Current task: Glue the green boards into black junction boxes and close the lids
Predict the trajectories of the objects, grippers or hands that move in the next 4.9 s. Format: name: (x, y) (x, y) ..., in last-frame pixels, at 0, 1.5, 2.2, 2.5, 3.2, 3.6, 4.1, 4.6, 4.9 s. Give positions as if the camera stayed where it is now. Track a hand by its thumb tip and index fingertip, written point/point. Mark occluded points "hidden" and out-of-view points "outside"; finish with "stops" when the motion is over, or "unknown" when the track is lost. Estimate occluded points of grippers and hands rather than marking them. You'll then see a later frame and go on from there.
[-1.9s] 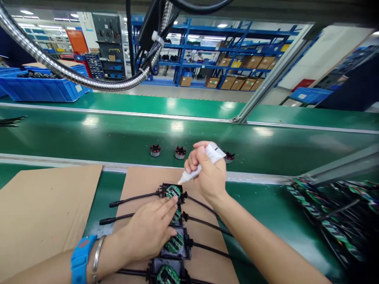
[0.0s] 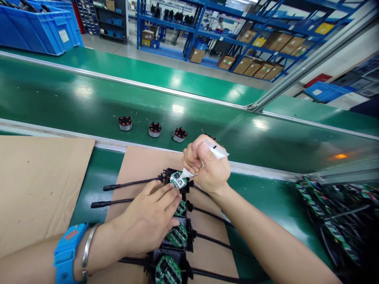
white glue tube: (204, 161) (211, 189) (233, 211) (197, 212) (221, 230) (214, 216) outside outside outside
left hand: (181, 221)/(184, 198) (165, 265)/(178, 229) (171, 282)/(181, 264) outside/(178, 266) outside/(178, 265) outside/(178, 266) outside outside outside
right hand: (202, 141)/(198, 159) (210, 170)/(208, 190) (238, 188)/(228, 212) (197, 191)/(195, 213) (223, 209)/(218, 232) (211, 197)/(208, 218) (238, 279)/outside outside outside

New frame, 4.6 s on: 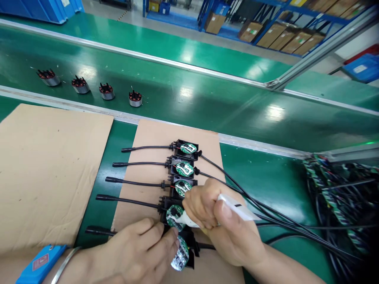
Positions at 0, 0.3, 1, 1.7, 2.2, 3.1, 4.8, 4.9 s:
white glue tube: (217, 214) (226, 225) (236, 219) outside (235, 275) hidden (271, 172) (271, 172)
left hand: (168, 262)/(180, 243) (166, 263)/(182, 248) (164, 274)/(182, 256) outside outside outside (156, 258)/(164, 254) (156, 257)/(164, 253)
right hand: (224, 199)/(215, 219) (235, 211)/(224, 229) (251, 211)/(239, 225) outside (246, 272)/(232, 279) unknown

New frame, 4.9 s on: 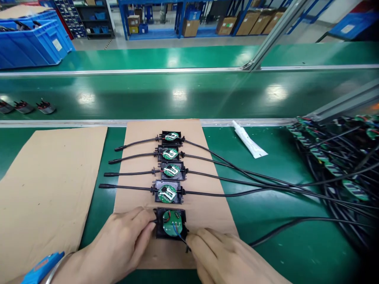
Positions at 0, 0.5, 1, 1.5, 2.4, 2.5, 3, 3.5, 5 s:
green board with cables in black junction box: (172, 223) (165, 217) (166, 217) (167, 216) (168, 214) (168, 212) (170, 222) (167, 216) (167, 216)
left hand: (150, 224)/(158, 223) (147, 220)/(154, 227) (141, 226)/(149, 227) (140, 239)/(157, 215) (156, 234)/(170, 229) (156, 238)/(175, 224) (156, 230)/(173, 215) (143, 197)/(151, 198) (153, 199)/(158, 195)
right hand: (203, 255)/(193, 254) (188, 243)/(167, 216) (183, 243)/(165, 216) (183, 242)/(165, 216) (193, 223)/(191, 235) (194, 224)/(191, 233) (195, 213)/(185, 211) (211, 210)/(190, 202) (179, 206)/(167, 190)

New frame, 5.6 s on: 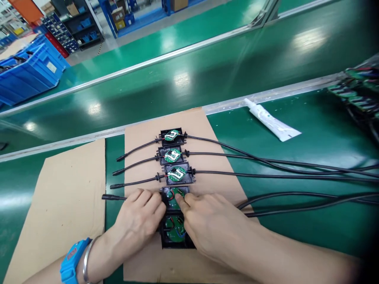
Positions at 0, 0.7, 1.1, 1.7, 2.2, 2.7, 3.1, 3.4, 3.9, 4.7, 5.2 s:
green board with cables in black junction box: (175, 198) (177, 198) (177, 198) (179, 196) (179, 212) stops
left hand: (152, 207)/(160, 211) (171, 217)/(183, 212) (168, 215)/(183, 210) (172, 214)/(189, 203) (165, 200)/(176, 190) (159, 178)/(161, 180) (162, 176)/(166, 172) (161, 177)/(164, 177) (160, 178)/(165, 178) (170, 189)/(178, 190) (171, 189)/(186, 184)
right hand: (188, 216)/(179, 205) (207, 219)/(198, 210) (196, 196)/(205, 215) (203, 198)/(204, 203) (204, 180)/(197, 182) (208, 186)/(195, 186) (190, 184)/(183, 182) (190, 186)/(181, 181) (188, 190)/(178, 182) (206, 190)/(200, 186) (198, 173)/(204, 187)

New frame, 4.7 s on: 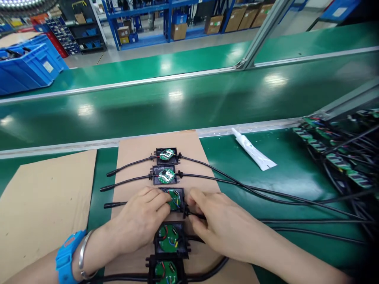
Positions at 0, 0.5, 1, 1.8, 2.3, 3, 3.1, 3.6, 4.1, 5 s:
green board with cables in black junction box: (173, 200) (173, 198) (171, 197) (171, 199) (173, 198) (164, 197) (163, 200) (165, 214) stops
left hand: (161, 212)/(170, 212) (162, 212)/(178, 207) (159, 213)/(178, 202) (160, 215)/(181, 201) (170, 221)/(179, 210) (151, 199)/(152, 205) (151, 203)/(152, 208) (144, 177)/(148, 179) (151, 172)/(149, 177) (145, 184)/(148, 187)
right hand: (198, 215)/(191, 210) (190, 196)/(195, 211) (188, 197)/(190, 206) (192, 200)/(192, 203) (192, 199)/(189, 207) (151, 225)/(160, 226) (154, 225)/(162, 226) (191, 179)/(182, 174) (174, 181)/(177, 187) (174, 189)/(170, 192)

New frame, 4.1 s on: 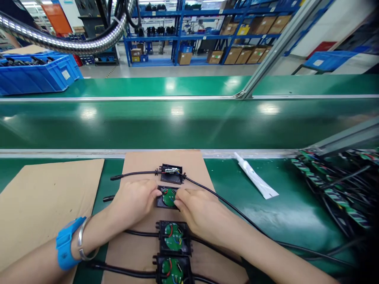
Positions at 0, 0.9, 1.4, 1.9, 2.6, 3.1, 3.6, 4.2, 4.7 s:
green board with cables in black junction box: (169, 197) (168, 200) (167, 200) (168, 201) (169, 200) (169, 197) (169, 200) (166, 216) (166, 216)
left hand: (156, 189)/(153, 194) (148, 201)/(151, 204) (143, 211)/(158, 194) (155, 211)/(163, 199) (158, 209)/(166, 214) (159, 213)/(170, 213) (158, 212)/(176, 205) (153, 173)/(155, 171) (160, 169)/(160, 170)
right hand: (179, 201)/(182, 208) (179, 209)/(173, 212) (178, 210)/(173, 211) (179, 214)/(174, 211) (185, 201)/(186, 210) (184, 208)/(180, 212) (184, 200)/(180, 207) (193, 186)/(186, 179) (185, 179)/(177, 179)

